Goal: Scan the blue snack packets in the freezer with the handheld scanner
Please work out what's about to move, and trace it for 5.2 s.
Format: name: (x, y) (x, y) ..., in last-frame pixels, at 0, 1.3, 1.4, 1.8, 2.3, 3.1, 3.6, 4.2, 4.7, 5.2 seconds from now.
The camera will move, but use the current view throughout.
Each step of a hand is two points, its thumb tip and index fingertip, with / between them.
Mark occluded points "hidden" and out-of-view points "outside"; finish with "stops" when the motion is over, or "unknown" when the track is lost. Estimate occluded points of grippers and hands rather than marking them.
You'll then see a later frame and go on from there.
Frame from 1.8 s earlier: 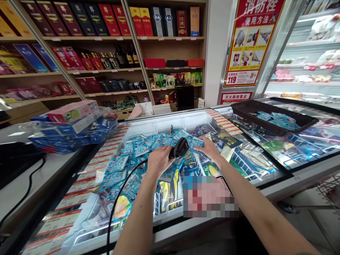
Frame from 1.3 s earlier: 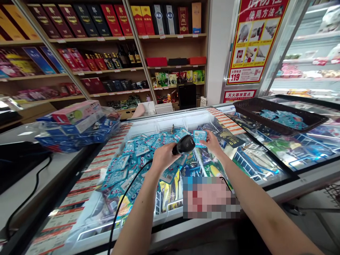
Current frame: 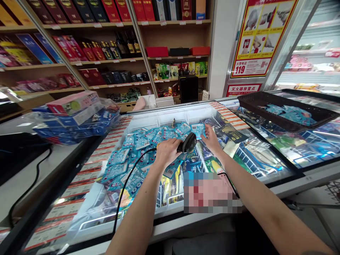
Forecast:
black handheld barcode scanner: (188, 144) (174, 136) (173, 136) (170, 136) (172, 138) (173, 140) (177, 141) stops
blue snack packet: (199, 131) (212, 132) (212, 133) stops
blue snack packet: hidden hidden hidden (190, 138) (190, 138) (193, 138) (194, 135) (194, 135) (194, 135) (212, 133)
left hand: (181, 149)/(182, 143) (169, 145)/(169, 138) (168, 145)/(168, 138) (165, 146)/(164, 138) (167, 147)/(165, 140) (168, 148)/(167, 141) (169, 150)/(170, 142) stops
right hand: (201, 135)/(203, 125) (215, 133)/(219, 126) (214, 135)/(218, 127) (199, 139)/(195, 133) (191, 149)/(186, 138) (200, 138)/(196, 136) (199, 137)/(202, 124) (199, 137)/(199, 129) (199, 137)/(199, 128) (215, 133)/(219, 126)

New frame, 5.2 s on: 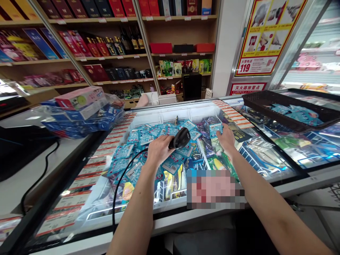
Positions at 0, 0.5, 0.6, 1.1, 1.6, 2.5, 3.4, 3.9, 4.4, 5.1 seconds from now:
black handheld barcode scanner: (181, 138) (177, 137) (175, 135) (173, 136) (172, 136) (177, 136) (183, 136) (185, 138) (182, 137) (180, 137)
blue snack packet: (193, 132) (193, 132) (193, 132) (193, 132) (190, 129) (205, 125) (202, 127) (202, 126) (208, 124) (215, 130)
left hand: (173, 146)/(175, 139) (171, 145)/(171, 138) (169, 143)/(169, 137) (167, 144)/(166, 137) (167, 143)/(166, 137) (169, 143)/(170, 137) (174, 145)/(176, 137) (176, 147)/(178, 140) (174, 145)/(176, 138) (173, 145)/(173, 138)
right hand: (219, 130)/(223, 124) (214, 133)/(219, 127) (216, 133)/(220, 126) (199, 135)/(199, 125) (190, 129)/(195, 126) (209, 127)/(211, 126) (207, 129)/(209, 128) (206, 130)/(209, 130) (214, 126)/(216, 123) (211, 132)/(215, 129)

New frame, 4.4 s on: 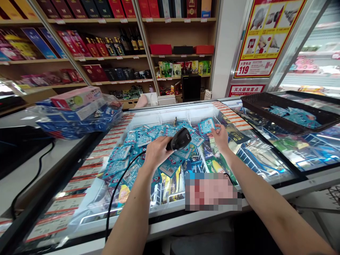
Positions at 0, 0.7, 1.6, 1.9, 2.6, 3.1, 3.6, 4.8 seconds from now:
blue snack packet: (206, 126) (213, 132) (222, 126) stops
blue snack packet: (196, 140) (196, 140) (196, 140) (196, 139) (200, 132) (200, 132) (201, 132) (214, 134)
right hand: (212, 128)/(214, 125) (210, 134)/(214, 130) (201, 139)/(204, 135) (198, 146)/(203, 137) (204, 138)/(206, 129) (204, 138)/(206, 129) (204, 138)/(206, 129) (212, 139)/(215, 130)

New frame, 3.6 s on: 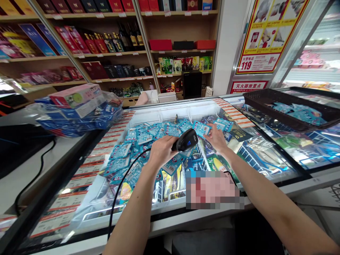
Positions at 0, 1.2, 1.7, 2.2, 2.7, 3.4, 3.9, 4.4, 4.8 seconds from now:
black handheld barcode scanner: (186, 140) (176, 135) (174, 135) (172, 133) (173, 134) (177, 136) (181, 139) stops
blue snack packet: (202, 130) (216, 131) (216, 128) (221, 128) stops
blue snack packet: hidden hidden hidden (189, 138) (193, 139) (197, 139) (200, 130) stops
left hand: (177, 148)/(180, 141) (170, 144)/(170, 137) (169, 143)/(168, 136) (166, 143)/(165, 135) (166, 143)/(166, 136) (170, 144)/(170, 137) (173, 147)/(175, 139) stops
right hand: (206, 135)/(207, 126) (213, 137)/(216, 128) (216, 134)/(219, 125) (195, 144)/(191, 136) (195, 147)/(197, 133) (197, 144)/(199, 135) (205, 133)/(207, 128) stops

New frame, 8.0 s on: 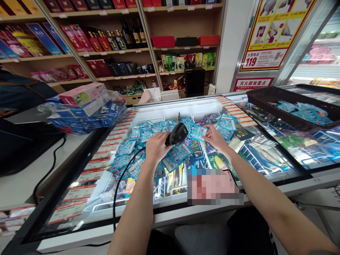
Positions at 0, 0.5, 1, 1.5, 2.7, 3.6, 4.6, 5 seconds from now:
black handheld barcode scanner: (177, 135) (187, 139) (188, 140) (187, 139) (177, 135) (175, 134) (183, 137) (184, 138)
blue snack packet: (198, 132) (201, 130) (201, 130) (202, 129) (212, 125) stops
blue snack packet: hidden hidden hidden hidden (190, 128) (198, 131) (201, 127) (201, 127)
left hand: (171, 142)/(171, 136) (179, 146)/(181, 138) (181, 147)/(182, 139) (179, 146)/(180, 138) (171, 143)/(170, 136) (168, 142)/(168, 136) (175, 145)/(177, 137) (177, 145)/(179, 138)
right hand: (204, 137)/(204, 128) (205, 135)/(206, 127) (205, 135)/(206, 127) (207, 134)/(209, 124) (211, 130)/(212, 127) (202, 134)/(203, 129) (205, 132)/(208, 133) (205, 132)/(208, 134)

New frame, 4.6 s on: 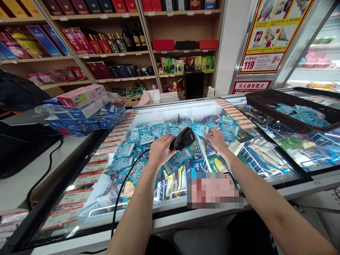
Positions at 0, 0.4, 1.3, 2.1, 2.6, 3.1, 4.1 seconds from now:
black handheld barcode scanner: (183, 140) (184, 140) (180, 138) (172, 135) (167, 133) (168, 134) (174, 134)
blue snack packet: (201, 130) (201, 130) (206, 128) (214, 126) stops
blue snack packet: (182, 156) (182, 156) (182, 156) (182, 156) (182, 156) (182, 156) (190, 149)
left hand: (174, 147)/(177, 139) (176, 148)/(179, 140) (172, 146)/(173, 139) (166, 144)/(166, 137) (162, 143)/(160, 136) (163, 142)/(161, 136) (168, 143)/(167, 136)
right hand: (205, 134)/(208, 136) (204, 134)/(208, 136) (210, 132)/(214, 123) (211, 132)/(211, 130) (197, 149)/(190, 143) (194, 157)/(188, 151) (196, 148)/(195, 140)

